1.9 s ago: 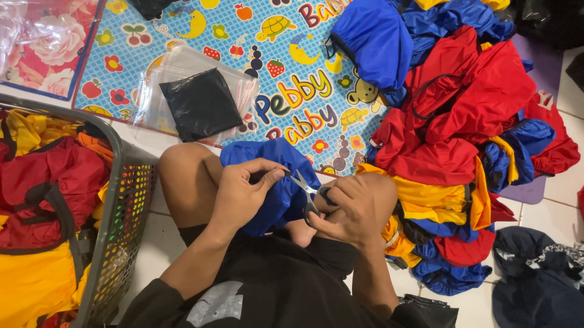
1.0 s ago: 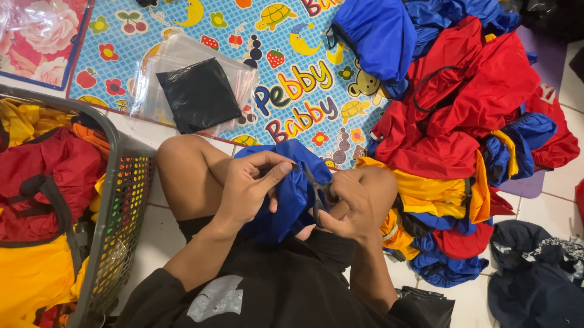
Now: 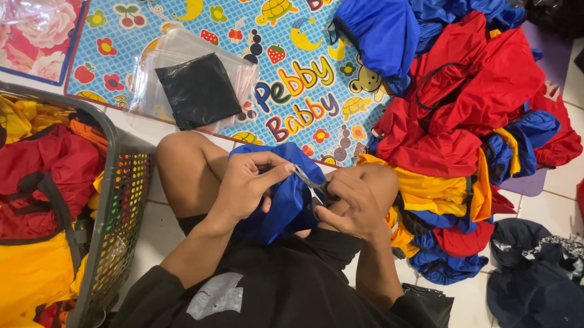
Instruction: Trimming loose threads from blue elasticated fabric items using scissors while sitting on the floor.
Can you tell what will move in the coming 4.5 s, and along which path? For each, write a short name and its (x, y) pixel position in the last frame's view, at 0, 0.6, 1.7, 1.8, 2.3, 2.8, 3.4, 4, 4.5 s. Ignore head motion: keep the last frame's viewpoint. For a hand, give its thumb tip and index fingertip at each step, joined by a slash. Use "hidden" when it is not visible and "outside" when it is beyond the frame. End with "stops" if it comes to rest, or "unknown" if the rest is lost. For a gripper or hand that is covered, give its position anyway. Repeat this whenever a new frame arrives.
blue elasticated fabric cover: (281, 191) (282, 175) (281, 192) (280, 197) (274, 181) (275, 177) (273, 179) (282, 190) (278, 185)
black-handled scissors: (314, 188) (326, 181) (311, 190) (313, 190) (322, 190) (315, 191) (319, 187) (315, 188) (315, 187)
right hand: (309, 204)/(330, 203) (322, 200)/(332, 199) (307, 202)/(327, 199) (308, 201)/(326, 199) (319, 207)/(334, 202) (313, 207)/(330, 203) (317, 199)/(327, 200) (312, 202)/(326, 200) (308, 203)/(326, 200)

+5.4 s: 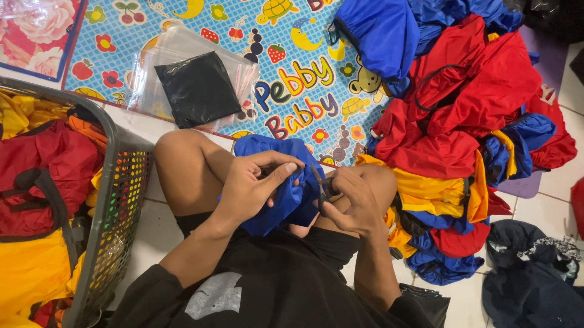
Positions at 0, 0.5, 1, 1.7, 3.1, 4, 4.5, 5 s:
blue elasticated fabric cover: (278, 184) (274, 176) (271, 174) (268, 171) (291, 183) (308, 186) (293, 156) (291, 201)
black-handled scissors: (322, 187) (317, 187) (326, 188) (319, 188) (358, 152) (366, 159) (365, 161) (352, 162)
left hand: (292, 165)/(300, 163) (293, 168)/(297, 164) (294, 168)/(300, 164) (292, 165)/(299, 161) (284, 156)/(296, 136) (296, 168)/(304, 159) (308, 177)/(308, 172) (305, 196)/(311, 187)
right hand: (319, 200)/(332, 199) (314, 203)/(329, 199) (324, 203)/(337, 200) (321, 202)/(334, 200) (365, 176)/(336, 163) (322, 182)/(346, 174) (323, 181)/(345, 171) (314, 193)/(335, 183)

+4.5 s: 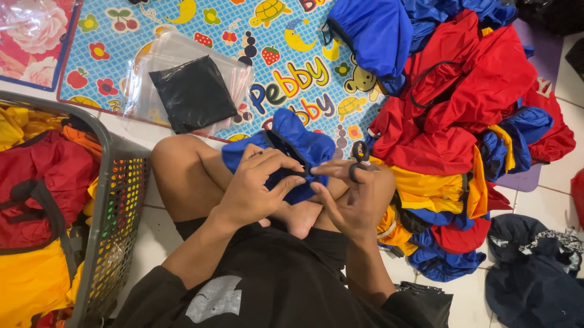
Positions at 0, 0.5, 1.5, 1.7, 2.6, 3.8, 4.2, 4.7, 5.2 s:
blue elasticated fabric cover: (287, 157) (287, 201) (286, 184) (291, 179) (277, 193) (272, 195) (269, 197) (256, 198) (297, 173)
black-handled scissors: (360, 159) (346, 161) (358, 157) (352, 159) (319, 195) (314, 192) (312, 191) (320, 193) (376, 153)
left hand: (303, 177)/(303, 172) (300, 196)/(306, 187) (290, 174)/(298, 174) (295, 181)/(298, 175) (284, 174)/(288, 182) (282, 173)/(286, 186) (280, 173)/(284, 186) (283, 176)/(285, 189) (293, 173)/(298, 176)
right hand: (318, 181)/(340, 170) (310, 193)/(330, 182) (348, 167)/(328, 176) (333, 175)/(328, 166) (317, 213)/(335, 206) (311, 209)/(328, 205) (313, 207)/(329, 203) (323, 202)/(339, 200) (387, 157)/(346, 150)

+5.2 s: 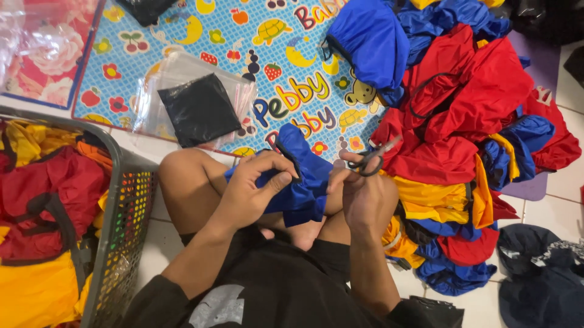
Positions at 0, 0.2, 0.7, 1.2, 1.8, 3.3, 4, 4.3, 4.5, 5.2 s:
blue elasticated fabric cover: (297, 178) (299, 174) (276, 207) (296, 216) (307, 192) (311, 200) (310, 183) (313, 186) (310, 190) (317, 195)
black-handled scissors: (372, 158) (375, 163) (336, 157) (345, 167) (399, 152) (376, 154) (422, 156) (413, 157) (373, 162) (382, 163)
left hand: (293, 177)/(298, 180) (294, 179)/(301, 182) (292, 191)/(298, 198) (293, 191)/(294, 196) (272, 161)/(274, 172) (297, 166)/(284, 178) (263, 154)/(252, 172) (273, 156)/(260, 170) (289, 159)/(282, 167) (287, 161)/(269, 174)
right hand: (383, 162)/(344, 156) (392, 163)/(355, 166) (317, 188)/(331, 177) (334, 195)/(350, 187) (373, 171)/(398, 172) (357, 172)/(375, 169) (402, 171)/(425, 177) (391, 173)/(414, 178) (358, 180)/(375, 179) (367, 189)/(386, 184)

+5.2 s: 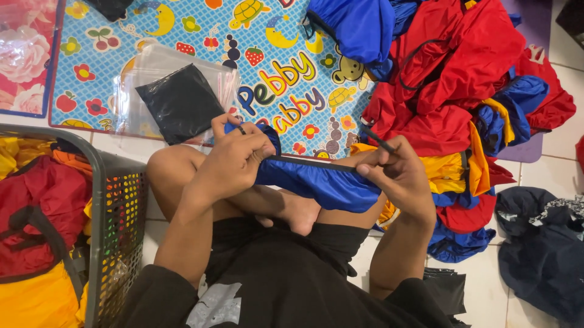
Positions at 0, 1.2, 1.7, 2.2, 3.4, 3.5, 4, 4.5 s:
blue elasticated fabric cover: (312, 179) (308, 186) (312, 171) (312, 173) (293, 174) (293, 172) (302, 169) (298, 161)
black-handled scissors: (377, 139) (335, 151) (386, 140) (380, 141) (333, 142) (339, 142) (381, 146) (319, 150)
left hand: (277, 147)/(260, 162) (314, 174)/(311, 172) (276, 156)/(264, 168) (290, 162)/(286, 164) (294, 155)/(288, 168) (287, 148)/(279, 164) (277, 154)/(265, 170) (299, 168)/(291, 167)
right hand: (363, 168)/(382, 160) (327, 179)/(347, 172) (367, 168)/(391, 162) (358, 166)/(386, 163) (320, 174)/(338, 164) (325, 175)/(343, 164) (354, 177)/(381, 169) (305, 183)/(322, 172)

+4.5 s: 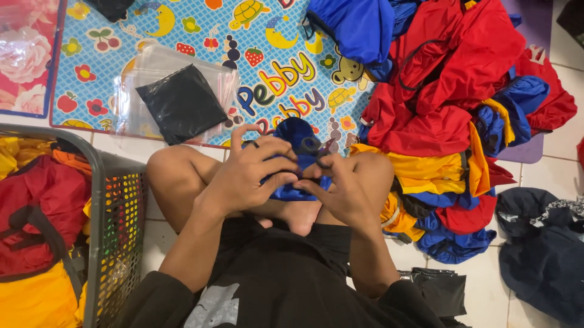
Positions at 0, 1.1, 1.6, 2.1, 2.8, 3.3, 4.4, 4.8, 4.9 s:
blue elasticated fabric cover: (297, 162) (300, 172) (310, 172) (306, 177) (303, 170) (306, 170) (308, 173) (307, 171) (312, 174)
black-handled scissors: (318, 151) (358, 146) (373, 137) (370, 142) (351, 143) (360, 147) (376, 148) (346, 145) (344, 144)
left hand: (297, 169)/(289, 168) (273, 155)/(272, 169) (295, 173)/(278, 168) (279, 178)/(263, 171) (283, 154)/(275, 167) (277, 160)/(269, 171) (268, 157)/(256, 165) (297, 159)/(291, 159) (312, 163)/(306, 161)
right hand: (303, 184)/(320, 174) (338, 176)/(361, 169) (339, 170)/(369, 159) (347, 170)/(367, 163) (335, 169)/(351, 163) (338, 174)/(360, 168) (355, 173)/(376, 168) (334, 173)/(354, 167) (331, 173)/(349, 166)

